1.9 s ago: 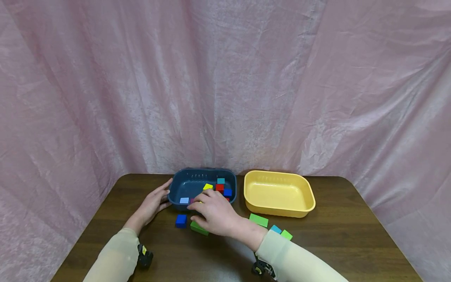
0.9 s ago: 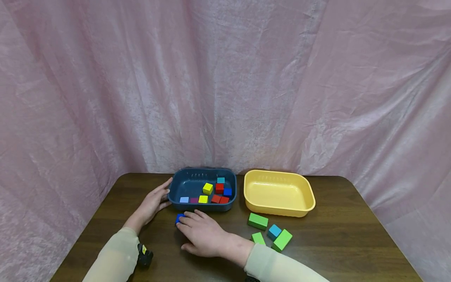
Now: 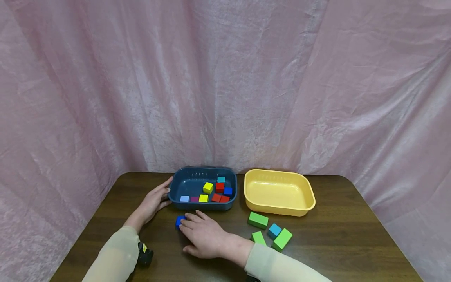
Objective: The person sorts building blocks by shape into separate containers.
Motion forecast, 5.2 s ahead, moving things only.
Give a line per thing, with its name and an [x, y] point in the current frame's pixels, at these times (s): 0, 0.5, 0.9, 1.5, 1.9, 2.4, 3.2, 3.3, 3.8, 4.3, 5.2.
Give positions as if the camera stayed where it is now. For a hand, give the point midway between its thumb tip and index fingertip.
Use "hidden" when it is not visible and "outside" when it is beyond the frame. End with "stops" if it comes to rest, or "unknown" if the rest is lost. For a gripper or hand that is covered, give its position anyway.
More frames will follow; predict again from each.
blue cube: [180, 222] [182, 229] [184, 236] [190, 245] [194, 251] [195, 252] [195, 252] [195, 252] [195, 252] [196, 246] [204, 212]

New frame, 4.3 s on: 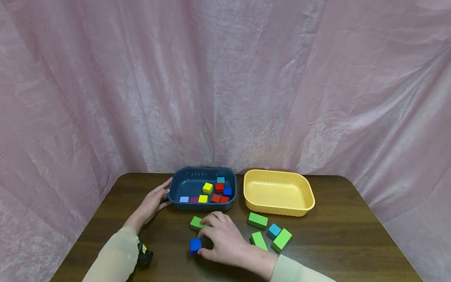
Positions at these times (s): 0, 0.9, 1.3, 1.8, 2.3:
blue cube: [195, 246] [203, 212] [207, 196] [211, 182] [214, 178]
right hand: [196, 245] [205, 212] [208, 197] [213, 183] [215, 178]

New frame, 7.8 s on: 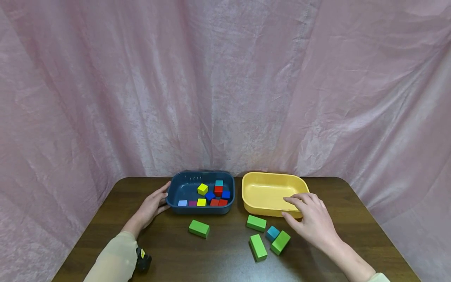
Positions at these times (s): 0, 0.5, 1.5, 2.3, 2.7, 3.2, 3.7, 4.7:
teal cube: [273, 233] [273, 233] [272, 232] [272, 232] [273, 230] [272, 219] [265, 206] [242, 185]
right hand: [281, 206] [277, 222] [272, 233] [273, 234] [274, 232] [273, 219] [266, 206] [244, 185]

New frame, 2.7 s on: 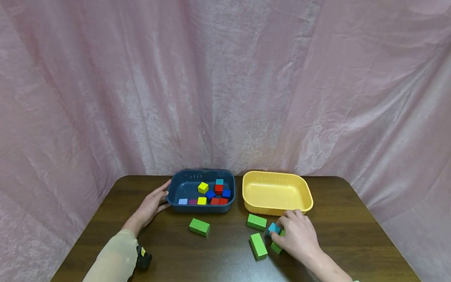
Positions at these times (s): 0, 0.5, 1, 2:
teal cube: [273, 230] [273, 219] [265, 205] [243, 184]
right hand: [274, 231] [274, 218] [266, 205] [244, 184]

